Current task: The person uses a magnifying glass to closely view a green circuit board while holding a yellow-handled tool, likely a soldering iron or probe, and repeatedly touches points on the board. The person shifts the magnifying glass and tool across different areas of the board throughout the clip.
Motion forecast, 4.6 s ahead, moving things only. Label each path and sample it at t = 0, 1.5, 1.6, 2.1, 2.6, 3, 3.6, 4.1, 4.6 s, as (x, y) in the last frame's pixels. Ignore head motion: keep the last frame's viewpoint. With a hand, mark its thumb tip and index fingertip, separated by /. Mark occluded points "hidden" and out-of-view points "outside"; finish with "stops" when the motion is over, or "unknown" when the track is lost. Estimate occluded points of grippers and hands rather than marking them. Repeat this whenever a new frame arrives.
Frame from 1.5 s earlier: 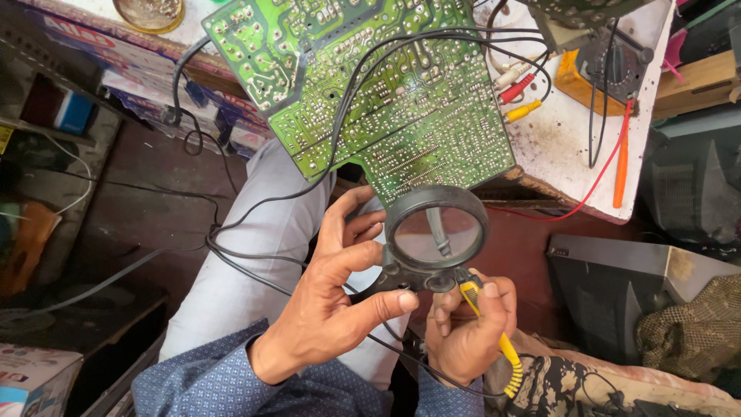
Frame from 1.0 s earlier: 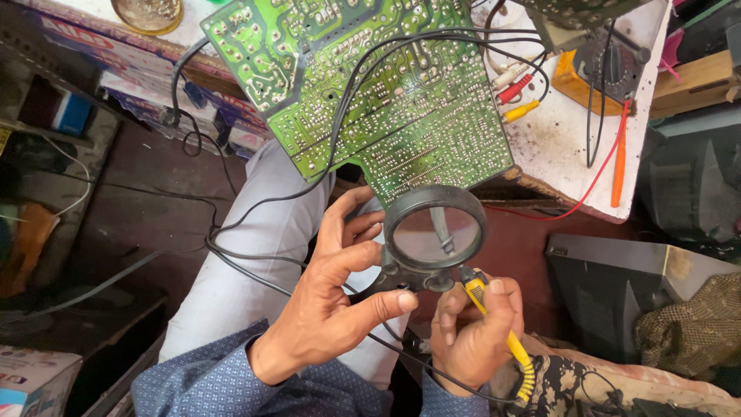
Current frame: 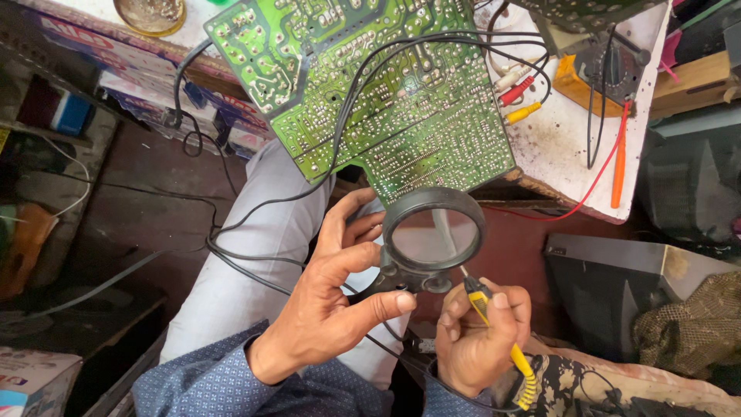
black magnifying glass: (421, 254) (218, 214) (216, 213) (208, 210) (210, 214) (210, 217) (300, 246) (410, 251) (413, 258)
yellow-handled soldering iron: (479, 300) (420, 190) (418, 189) (385, 193) (371, 202) (373, 199) (512, 297) (493, 319) (480, 306)
left hand: (409, 307)/(412, 261) (229, 257)/(236, 233) (227, 256)/(234, 232) (220, 256)/(229, 226) (222, 258)/(229, 229) (222, 263)/(230, 235) (292, 302)/(299, 266) (403, 303)/(403, 260) (403, 310)/(402, 269)
right hand: (505, 298)/(490, 292) (445, 185)/(433, 176) (439, 184)/(430, 174) (387, 196)/(399, 168) (365, 198)/(374, 171) (373, 198)/(382, 171) (541, 298)/(516, 292) (516, 321)/(501, 312) (502, 305)/(488, 295)

